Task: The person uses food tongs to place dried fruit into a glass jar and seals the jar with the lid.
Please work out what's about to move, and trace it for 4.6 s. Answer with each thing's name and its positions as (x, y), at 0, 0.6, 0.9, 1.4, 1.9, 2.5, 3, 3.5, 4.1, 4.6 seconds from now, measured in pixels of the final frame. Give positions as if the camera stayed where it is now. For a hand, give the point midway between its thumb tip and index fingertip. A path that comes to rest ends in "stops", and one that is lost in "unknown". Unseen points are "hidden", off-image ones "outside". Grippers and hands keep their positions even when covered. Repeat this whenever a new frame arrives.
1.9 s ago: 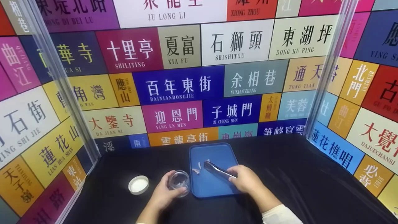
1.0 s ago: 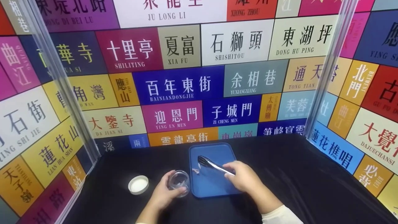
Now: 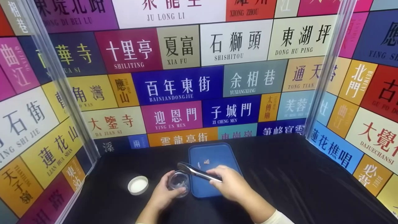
metal food tongs with black tips: (199, 172) (195, 177) (195, 177) (196, 174) (205, 168) (214, 164) (215, 162) stops
right hand: (212, 174) (208, 178) (208, 178) (210, 175) (217, 169) (225, 166) (228, 164) stops

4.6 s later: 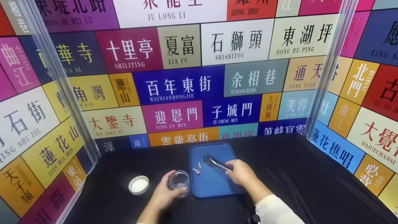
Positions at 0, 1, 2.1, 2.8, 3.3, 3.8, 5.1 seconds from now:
metal food tongs with black tips: (218, 164) (217, 163) (200, 169) (196, 175) (196, 175) (197, 173) (209, 171)
right hand: (230, 165) (229, 165) (213, 171) (209, 176) (209, 176) (210, 173) (221, 172)

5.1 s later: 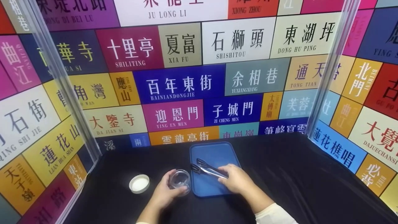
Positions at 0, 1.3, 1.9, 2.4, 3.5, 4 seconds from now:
metal food tongs with black tips: (210, 170) (211, 172) (211, 171) (208, 167) (197, 173) (197, 174)
right hand: (222, 171) (224, 173) (224, 173) (221, 170) (210, 174) (211, 175)

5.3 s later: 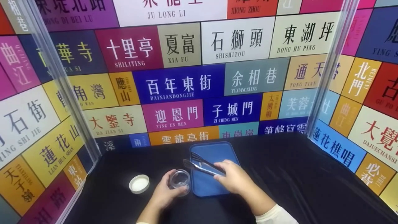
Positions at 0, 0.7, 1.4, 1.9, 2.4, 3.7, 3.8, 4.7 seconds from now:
metal food tongs with black tips: (205, 166) (213, 165) (214, 168) (214, 168) (213, 166) (208, 163) (206, 163) (199, 173)
right hand: (218, 167) (224, 167) (226, 170) (225, 171) (225, 169) (220, 165) (219, 165) (212, 173)

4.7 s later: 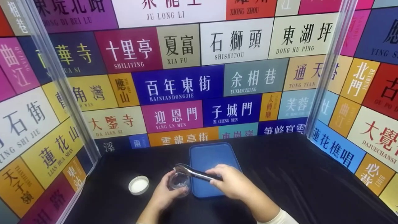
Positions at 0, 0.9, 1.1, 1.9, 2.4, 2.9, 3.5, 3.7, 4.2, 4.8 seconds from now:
metal food tongs with black tips: (198, 174) (197, 174) (197, 173) (209, 162) (221, 155) (235, 152) (253, 151) (257, 153) (265, 157) (266, 158)
right hand: (211, 174) (211, 174) (212, 173) (222, 164) (234, 157) (247, 154) (264, 154) (268, 156) (275, 159) (276, 161)

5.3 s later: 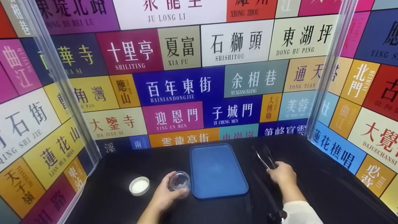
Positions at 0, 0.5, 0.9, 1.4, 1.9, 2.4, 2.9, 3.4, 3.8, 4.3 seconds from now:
left hand: (185, 178) (185, 178) (185, 178) (185, 179) (185, 178) (183, 174) (184, 173) (152, 166) (143, 174) (145, 177)
right hand: (276, 162) (273, 157) (256, 154) (224, 162) (198, 171) (186, 175) (183, 176) (184, 179) stops

